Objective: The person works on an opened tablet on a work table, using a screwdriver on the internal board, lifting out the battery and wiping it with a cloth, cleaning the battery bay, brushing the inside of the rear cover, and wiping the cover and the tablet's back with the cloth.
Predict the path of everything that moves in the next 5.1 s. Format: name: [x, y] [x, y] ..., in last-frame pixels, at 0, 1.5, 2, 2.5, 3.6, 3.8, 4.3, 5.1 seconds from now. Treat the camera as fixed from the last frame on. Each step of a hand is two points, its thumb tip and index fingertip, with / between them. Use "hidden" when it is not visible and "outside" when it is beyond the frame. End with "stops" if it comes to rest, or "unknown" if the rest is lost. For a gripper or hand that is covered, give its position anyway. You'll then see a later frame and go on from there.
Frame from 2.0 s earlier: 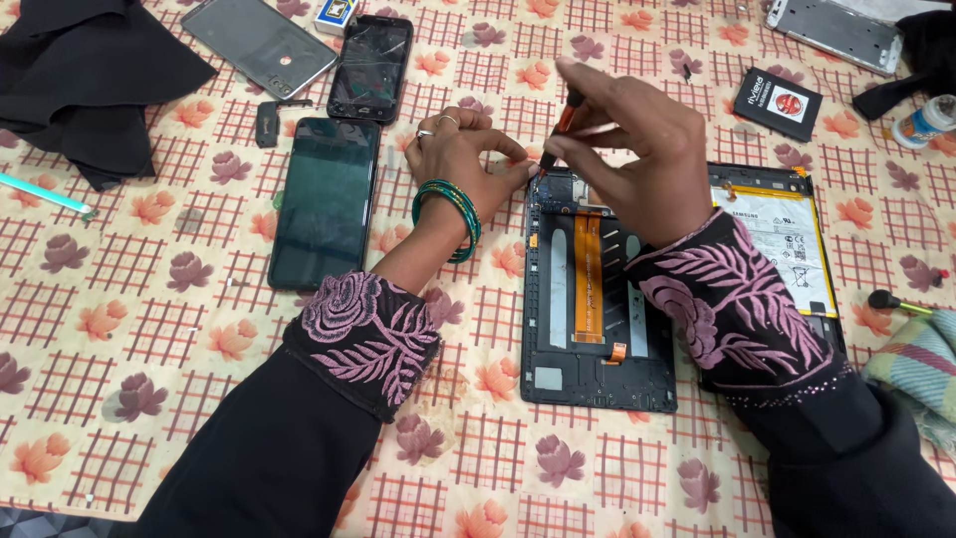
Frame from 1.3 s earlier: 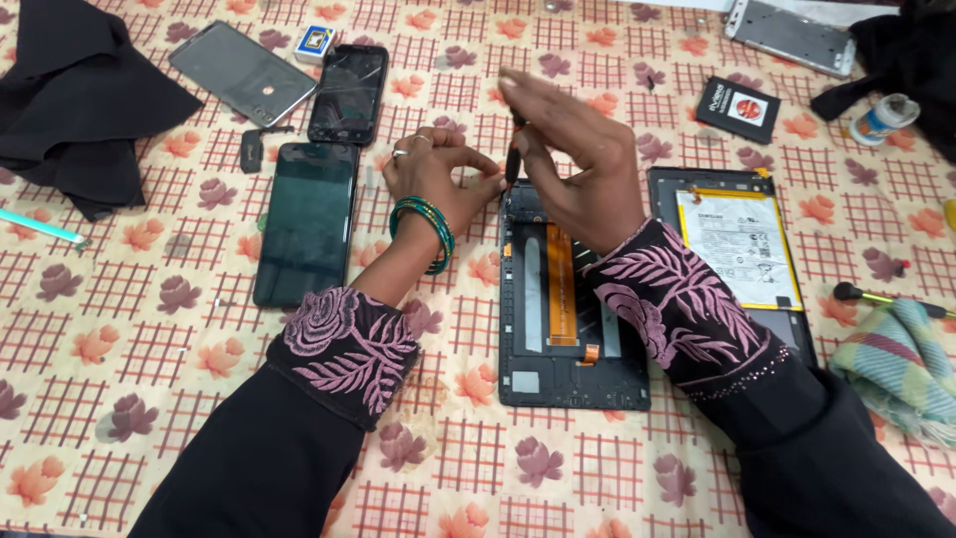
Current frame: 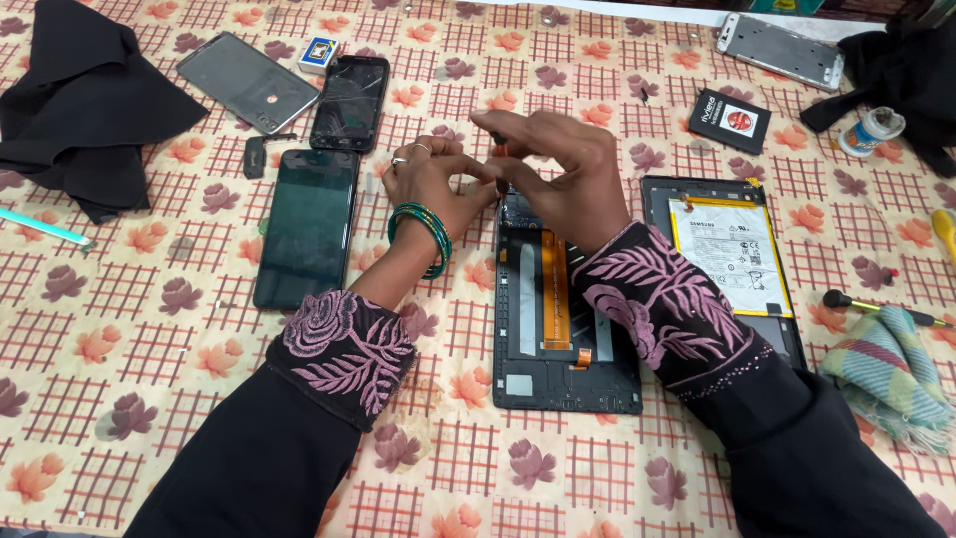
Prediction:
black and copper screwdriver: [500, 164] [507, 151] [510, 147] [505, 155] [576, 98] [773, 95] [922, 207] [826, 199]
right hand: [496, 162]/[482, 106] [497, 159]/[491, 92] [505, 155]/[500, 86] [515, 177]/[492, 89] [557, 109]/[555, 40] [776, 128]/[764, 48] [919, 227]/[875, 131] [809, 199]/[757, 116]

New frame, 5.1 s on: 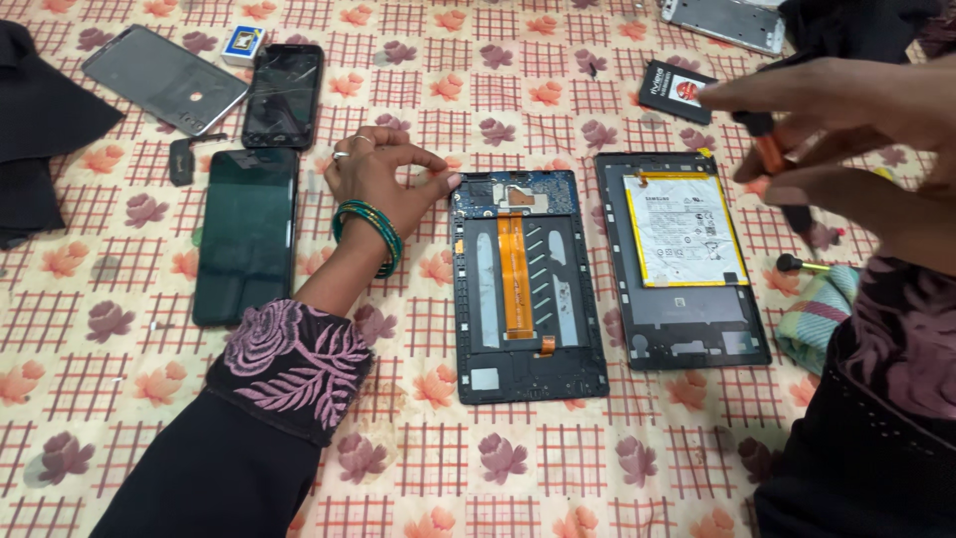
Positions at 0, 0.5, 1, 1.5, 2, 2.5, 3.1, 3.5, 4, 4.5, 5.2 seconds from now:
black and copper screwdriver: [775, 164] [489, 117] [479, 125] [476, 127] [457, 144] [455, 136] [447, 140] [455, 135] [455, 134] [444, 140] [604, 46]
left hand: [456, 184]/[438, 172] [459, 182]/[442, 169] [460, 182]/[442, 171] [462, 181]/[442, 170] [456, 182]/[442, 169] [455, 181]/[441, 168] [456, 182]/[440, 166] [446, 163]/[437, 162] [455, 180]/[443, 168] stops
right hand: [759, 166]/[704, 82] [484, 127]/[477, 45] [478, 134]/[475, 58] [475, 138]/[467, 64] [456, 145]/[438, 81] [449, 150]/[434, 78] [443, 153]/[417, 87] [472, 146]/[442, 61] [469, 153]/[444, 59] [449, 150]/[418, 85] [636, 9]/[635, 6]

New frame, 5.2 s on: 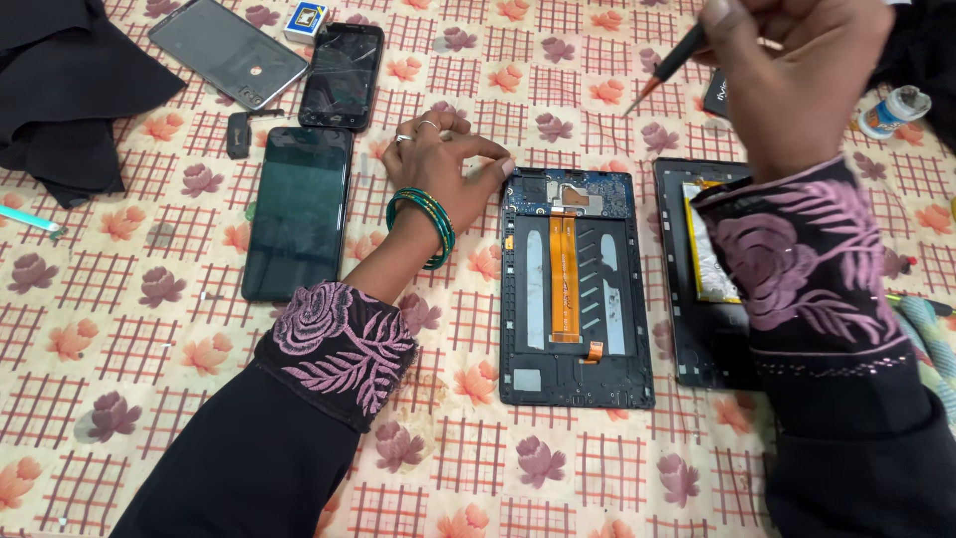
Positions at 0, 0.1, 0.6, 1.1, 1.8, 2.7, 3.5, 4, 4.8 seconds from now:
black and copper screwdriver: [687, 48] [705, 43] [762, 29] [751, 32] [712, 129] [656, 162] [652, 164] [649, 167] [808, 246]
right hand: [728, 10]/[728, 7] [757, 6]/[753, 5] outside outside [694, 96]/[674, 59] [615, 217]/[610, 171] [616, 210]/[611, 172] [618, 206]/[615, 171] [765, 298]/[770, 210]

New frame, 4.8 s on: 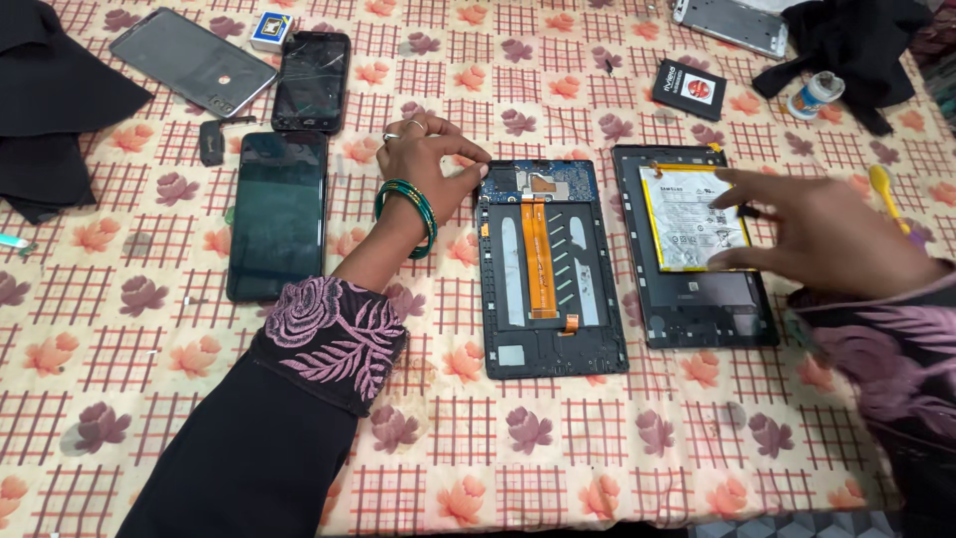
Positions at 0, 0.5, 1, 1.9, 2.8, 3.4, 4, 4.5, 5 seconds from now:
black and copper screwdriver: [751, 214] [861, 289] [884, 278] [917, 262] [786, 264] [766, 263] [690, 358] [705, 356] [705, 356]
white battery with yellow edges: [696, 218] [702, 219] [847, 160] [918, 112] [672, 175] [503, 150] [413, 151] [417, 159] [494, 171]
green plaid cloth: [851, 289] [851, 289] [851, 289] [851, 289] [851, 289] [851, 289] [851, 289] [851, 289] [696, 246]
left hand: [479, 175]/[482, 162] [476, 175]/[480, 164] [477, 170]/[478, 159] [494, 118]/[468, 117] [557, 232]/[549, 186] [461, 177]/[469, 163] [371, 152]/[378, 141] [370, 158]/[376, 143] [443, 165]/[472, 148]
right hand: [720, 263]/[718, 185] [670, 279]/[688, 229] [932, 174]/[917, 173] [953, 194]/[943, 198] [767, 225]/[745, 222] [787, 221]/[752, 199] [686, 384]/[674, 360] [813, 351]/[824, 276] unknown

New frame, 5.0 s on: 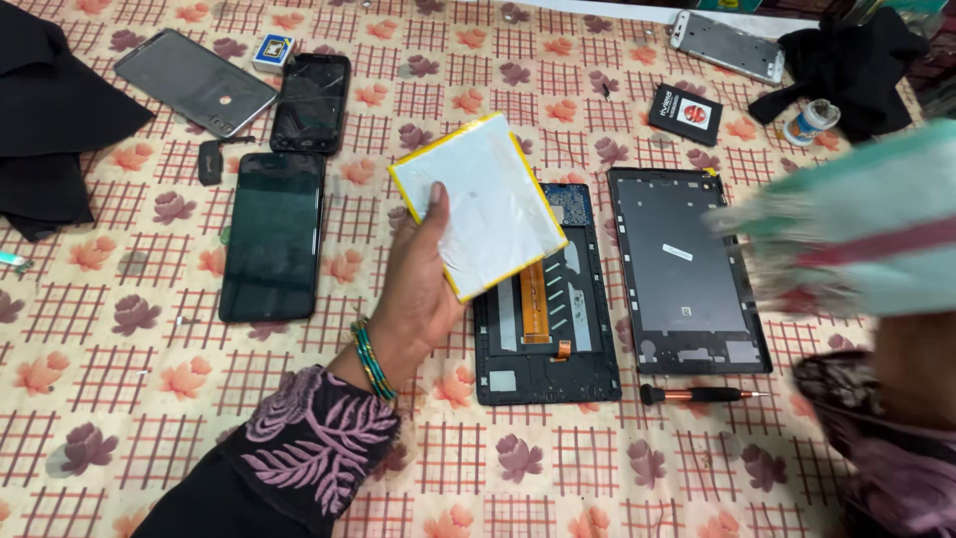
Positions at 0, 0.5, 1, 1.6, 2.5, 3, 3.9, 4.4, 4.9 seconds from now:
white battery with yellow edges: [480, 206] [488, 206] [542, 183] [505, 221] [553, 224] [557, 225] [543, 217] [507, 214] [527, 157]
green plaid cloth: [691, 298] [501, 237] [493, 224] [559, 210] [670, 137] [559, 265] [594, 199] [592, 188] [561, 209]
left hand: [436, 189]/[466, 172] [414, 196]/[505, 160] [441, 222]/[526, 181] [441, 193]/[490, 146] [543, 250]/[554, 223] [514, 263]/[556, 195] [525, 246]/[539, 191] [492, 199]/[513, 197] [501, 129]/[521, 117]

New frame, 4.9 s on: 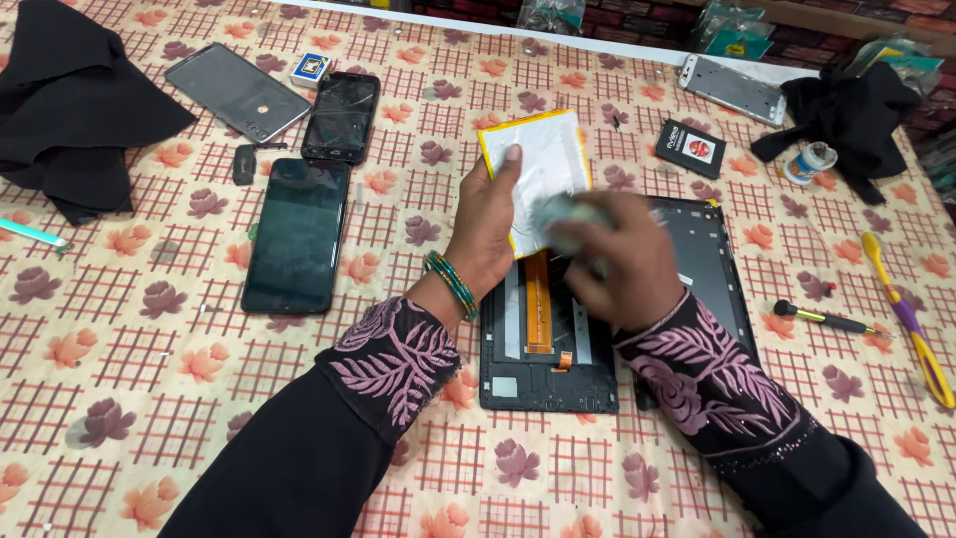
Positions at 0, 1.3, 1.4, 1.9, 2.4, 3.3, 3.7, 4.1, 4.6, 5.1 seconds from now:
white battery with yellow edges: [538, 179] [578, 171] [569, 160] [565, 164] [581, 187] [581, 201] [582, 212] [576, 217] [587, 217] [588, 228]
green plaid cloth: [568, 221] [623, 241] [639, 214] [612, 175] [637, 161] [588, 175] [614, 169] [600, 169] [630, 171] [667, 154]
left hand: [515, 152]/[534, 143] [543, 173]/[560, 155] [534, 173]/[550, 152] [519, 168]/[555, 152] [534, 173]/[573, 165] [546, 186]/[587, 186] [574, 213]/[584, 170] [577, 215]/[585, 168] [570, 194]/[585, 168] [553, 189]/[566, 168]
right hand: [585, 250]/[569, 211] [652, 185]/[649, 158] [666, 170]/[669, 149] [612, 203]/[608, 167] [622, 191]/[622, 153] [609, 210]/[595, 173] [614, 192]/[599, 157] [604, 207]/[581, 160] [626, 188]/[627, 142] [656, 171]/[658, 134]

